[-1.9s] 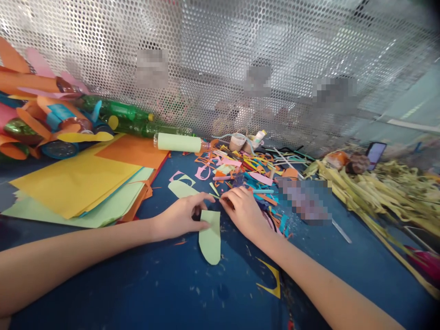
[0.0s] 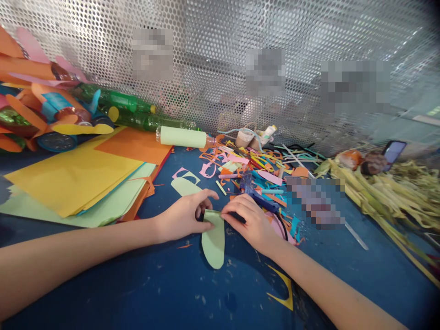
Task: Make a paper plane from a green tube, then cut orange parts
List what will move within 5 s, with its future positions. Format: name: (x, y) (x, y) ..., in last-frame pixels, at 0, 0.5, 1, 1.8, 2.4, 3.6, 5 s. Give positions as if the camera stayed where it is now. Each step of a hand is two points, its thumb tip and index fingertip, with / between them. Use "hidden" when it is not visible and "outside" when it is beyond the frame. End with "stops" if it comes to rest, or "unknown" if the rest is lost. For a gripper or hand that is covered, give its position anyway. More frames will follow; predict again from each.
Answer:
light green paper wing with rounded tip: (214, 240) (213, 240) (215, 241) (213, 235) (212, 236) (209, 229) (217, 229)
left hand: (213, 226)/(220, 200) (213, 226)/(219, 200) (213, 218)/(219, 199) (212, 209)/(216, 200) (211, 210)/(216, 209) (212, 204)/(214, 206) (216, 208)/(219, 207)
right hand: (225, 215)/(224, 217) (224, 215)/(224, 217) (223, 214)/(225, 219) (227, 211)/(222, 211) (225, 218)/(221, 212) (230, 209)/(225, 211) (229, 207)/(221, 207)

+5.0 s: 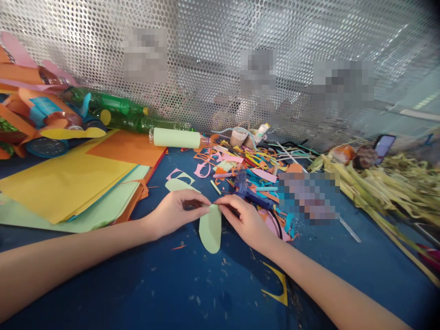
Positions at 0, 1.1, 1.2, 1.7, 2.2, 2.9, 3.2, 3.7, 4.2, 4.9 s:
light green paper wing with rounded tip: (210, 228) (211, 226) (211, 227) (210, 234) (209, 238) (208, 231) (209, 225) (208, 219) (207, 219) (203, 181)
left hand: (209, 208)/(212, 207) (206, 206)/(210, 199) (206, 206)/(210, 200) (207, 213)/(215, 208) (208, 213)/(210, 213) (207, 207)/(214, 207) (204, 205)/(210, 207) (201, 202)/(207, 199) (203, 201)/(206, 201) (184, 194)/(198, 185)
right hand: (223, 206)/(214, 206) (224, 206)/(216, 206) (224, 207)/(216, 206) (218, 214)/(214, 212) (217, 218)/(211, 214) (224, 210)/(220, 211) (222, 209)/(219, 207) (225, 207)/(221, 202) (224, 207)/(219, 203) (223, 207)/(215, 185)

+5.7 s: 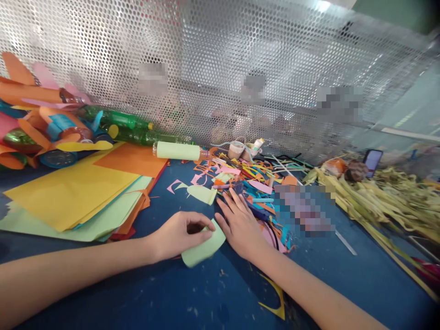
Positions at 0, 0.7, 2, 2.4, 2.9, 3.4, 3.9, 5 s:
blue hot glue gun: (254, 206) (254, 206) (254, 206) (254, 206) (242, 199) (245, 190) (249, 188) (236, 211)
thin light green paper strip: hidden hidden (209, 217) (212, 221) (210, 222) (206, 219) (212, 251) (215, 253)
left hand: (211, 232)/(214, 233) (202, 234)/(219, 235) (199, 216)/(203, 209) (202, 222)/(209, 222) (203, 223)/(211, 221) (199, 215)/(204, 219) (207, 245)/(211, 247) (209, 251)/(212, 252)
right hand: (217, 216)/(217, 200) (225, 207)/(221, 197) (222, 221)/(218, 218) (221, 222)/(217, 222) (239, 206)/(238, 200) (247, 199)/(246, 192) (241, 195)/(241, 208) (229, 217)/(244, 241)

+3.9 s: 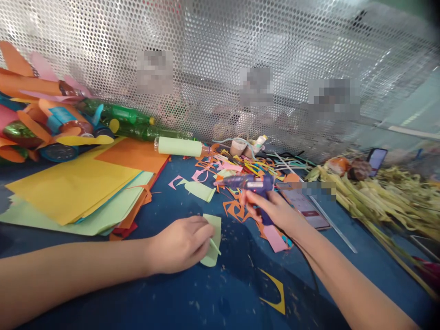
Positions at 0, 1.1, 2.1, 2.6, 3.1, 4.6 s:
blue hot glue gun: (253, 185) (240, 207) (241, 208) (251, 209) (258, 197) (246, 199)
thin light green paper strip: (215, 247) (218, 249) (218, 249) (218, 248) hidden (216, 215)
right hand: (245, 192)/(244, 205) (232, 213)/(247, 237) (232, 214)/(252, 239) (243, 217)/(264, 240) (244, 204)/(253, 214) (225, 218)/(222, 218)

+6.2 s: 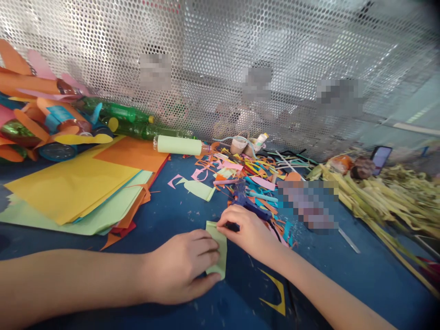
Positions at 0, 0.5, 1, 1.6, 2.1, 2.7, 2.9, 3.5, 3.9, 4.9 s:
light green paper wing with blunt tip: (218, 250) (215, 252) (215, 252) (214, 251) (206, 238) (206, 238) (206, 237) (208, 238) (211, 237) (214, 240)
thin light green paper strip: (212, 225) (215, 224) (215, 224) (215, 224) (212, 214) (213, 214) (212, 212) (214, 214) (216, 212) (217, 217)
left hand: (219, 271)/(224, 262) (212, 225)/(216, 220) (211, 225)/(216, 220) (210, 224)/(215, 223) (208, 214)/(213, 212) (209, 214)/(211, 213) (209, 213)/(211, 212) (209, 214)/(212, 215) (210, 212)/(211, 212) (209, 217)/(216, 219)
right hand: (221, 226)/(220, 230) (225, 225)/(218, 228) (224, 227)/(223, 227) (222, 227)/(221, 225) (222, 219)/(220, 221) (221, 220)/(219, 217) (220, 219)/(216, 215) (222, 216)/(217, 216) (223, 215)/(217, 214) (219, 218)/(216, 217)

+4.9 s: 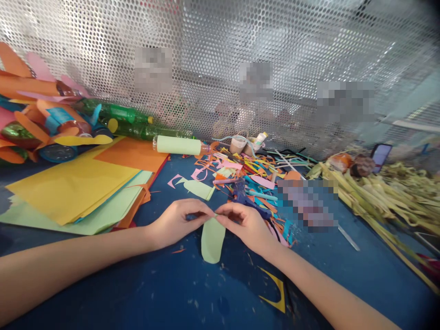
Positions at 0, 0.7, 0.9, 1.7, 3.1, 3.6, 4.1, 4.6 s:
light green paper wing with blunt tip: (213, 239) (210, 232) (209, 233) (210, 234) (208, 230) (207, 227) (207, 228) (201, 235)
thin light green paper strip: (216, 216) (213, 209) (213, 210) (213, 211) (213, 208) (214, 206) (215, 210) (208, 228)
left hand: (208, 217)/(215, 218) (207, 211)/(210, 207) (207, 211)/(210, 210) (208, 214)/(209, 209) (207, 208)/(208, 204) (205, 205)/(208, 205) (207, 206)/(210, 202) (211, 217)/(210, 211)
right hand: (218, 217)/(215, 216) (221, 214)/(214, 209) (220, 215)/(214, 211) (221, 216)/(215, 211) (223, 213)/(217, 212) (222, 212)/(217, 208) (227, 211)/(217, 209) (215, 229)/(211, 216)

